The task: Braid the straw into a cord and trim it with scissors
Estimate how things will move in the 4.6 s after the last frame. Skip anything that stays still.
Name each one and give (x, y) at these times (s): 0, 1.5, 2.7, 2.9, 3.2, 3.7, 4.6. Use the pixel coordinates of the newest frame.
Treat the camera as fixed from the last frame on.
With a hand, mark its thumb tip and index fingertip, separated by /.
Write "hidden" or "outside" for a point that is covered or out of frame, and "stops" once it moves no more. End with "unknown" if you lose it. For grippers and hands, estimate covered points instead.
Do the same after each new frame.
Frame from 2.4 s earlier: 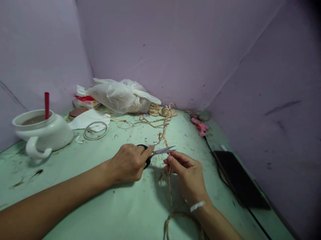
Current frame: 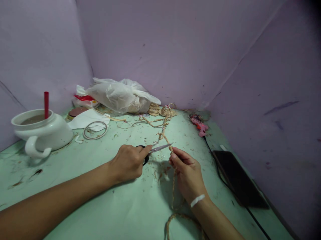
black-handled scissors: (151, 151) (153, 151) (140, 138) (145, 143) (147, 141) (148, 142) (151, 151)
braided straw cord: (172, 152) (169, 155) (151, 163) (150, 165) (151, 164) (168, 154) (169, 155)
left hand: (140, 158)/(152, 146) (143, 161)/(152, 146) (147, 141)/(144, 136) (152, 145)/(149, 142) (155, 148)/(151, 140) (149, 154)/(149, 143) (141, 156)/(152, 146)
right hand: (170, 154)/(171, 149) (168, 154)/(166, 150) (151, 173)/(154, 169) (146, 183)/(151, 177) (150, 173)/(149, 168) (167, 156)/(167, 152) (168, 156)/(170, 152)

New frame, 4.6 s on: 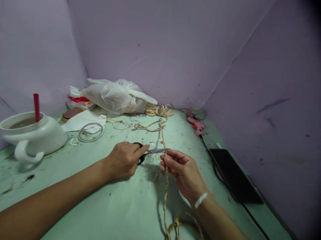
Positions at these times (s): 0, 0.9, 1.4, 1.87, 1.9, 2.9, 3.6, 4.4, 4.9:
black-handled scissors: (147, 152) (151, 157) (150, 154) (152, 156) (152, 156) (150, 156) (134, 139) (143, 137) (144, 145)
braided straw cord: (166, 155) (161, 162) (159, 159) (161, 159) (161, 158) (161, 158) (160, 156) (150, 166) (162, 154)
left hand: (138, 157)/(149, 147) (139, 166)/(150, 154) (140, 165)/(149, 153) (141, 167)/(152, 150) (141, 166)/(152, 150) (137, 164)/(149, 155) (143, 142)/(138, 139) (152, 151)/(147, 139) (143, 157)/(146, 148)
right hand: (165, 156)/(166, 152) (159, 162)/(160, 161) (159, 162)/(161, 159) (162, 161)/(163, 157) (162, 161)/(163, 157) (161, 159)/(162, 159) (160, 160)/(162, 158) (147, 172)/(146, 170) (160, 158)/(158, 155)

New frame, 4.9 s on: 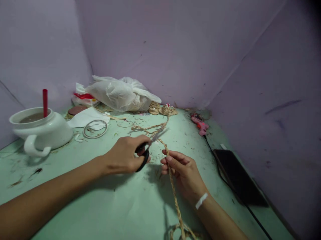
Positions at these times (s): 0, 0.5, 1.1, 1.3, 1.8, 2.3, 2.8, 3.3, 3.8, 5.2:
black-handled scissors: (149, 143) (156, 154) (157, 156) (156, 156) (156, 149) (154, 152) (156, 155) (156, 155) (149, 138) (155, 158)
left hand: (148, 155)/(151, 146) (145, 163)/(155, 149) (143, 166)/(156, 154) (143, 167)/(154, 162) (144, 159)/(155, 147) (142, 162)/(153, 146) (144, 166)/(155, 151) (142, 165)/(152, 164) (151, 151)/(152, 143) (140, 170)/(149, 166)
right hand: (166, 157)/(163, 154) (167, 158)/(165, 153) (166, 159)/(164, 158) (166, 158)/(164, 159) (171, 153)/(169, 152) (170, 156)/(168, 152) (167, 157)/(167, 157) (168, 157)/(168, 155) (170, 152)/(166, 157) (167, 158)/(167, 160)

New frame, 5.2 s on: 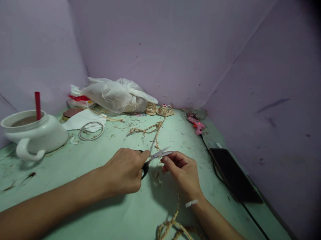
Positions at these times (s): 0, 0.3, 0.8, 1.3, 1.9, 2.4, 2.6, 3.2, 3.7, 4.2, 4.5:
black-handled scissors: (150, 158) (145, 141) (122, 144) (111, 145) (111, 145) (111, 145) (111, 145) (122, 144) (110, 153) (130, 156) (144, 158)
braided straw cord: (162, 155) (164, 153) (160, 156) (150, 163) (144, 163) (147, 160) (148, 160) (152, 159) (155, 157) (156, 158) (157, 159)
left hand: (136, 171)/(145, 166) (137, 154)/(143, 153) (113, 149)/(115, 151) (149, 150)/(153, 161) (147, 140)/(145, 147) (147, 137)/(147, 141) (147, 138)/(146, 142) (113, 152)/(117, 147) (98, 153)/(107, 152) unknown
right hand: (162, 158)/(162, 160) (164, 154)/(164, 155) (160, 155)/(158, 157) (149, 170)/(147, 171) (144, 175)/(140, 169) (145, 168)/(147, 171) (146, 166)/(147, 169) (151, 162)/(151, 164) (155, 159)/(154, 158) (155, 160)/(156, 158) (156, 161)/(157, 157)

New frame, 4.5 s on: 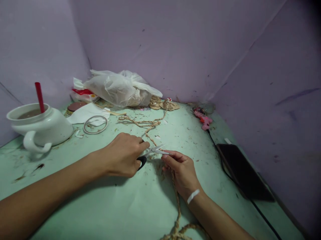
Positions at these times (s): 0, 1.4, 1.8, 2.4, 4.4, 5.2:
black-handled scissors: (149, 152) (128, 134) (117, 137) (96, 136) (108, 133) (107, 115)
braided straw cord: (162, 154) (163, 154) (164, 153) (163, 154) (166, 150) (167, 149)
left hand: (137, 160)/(144, 152) (118, 140)/(121, 142) (109, 139)/(110, 141) unknown

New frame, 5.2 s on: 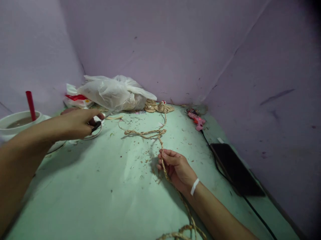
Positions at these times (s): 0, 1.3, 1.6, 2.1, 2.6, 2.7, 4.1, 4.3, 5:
black-handled scissors: (100, 121) (149, 153) (149, 153) (150, 154) (148, 151) (148, 151) (148, 151) (148, 152) (146, 148)
left hand: (95, 126)/(104, 121) (138, 162)/(151, 146) (138, 164)/(152, 149) (138, 162)/(151, 153) (135, 160)/(148, 146) (137, 162)/(149, 147) (138, 161)/(149, 148) (138, 162)/(149, 148) (135, 156)/(143, 155)

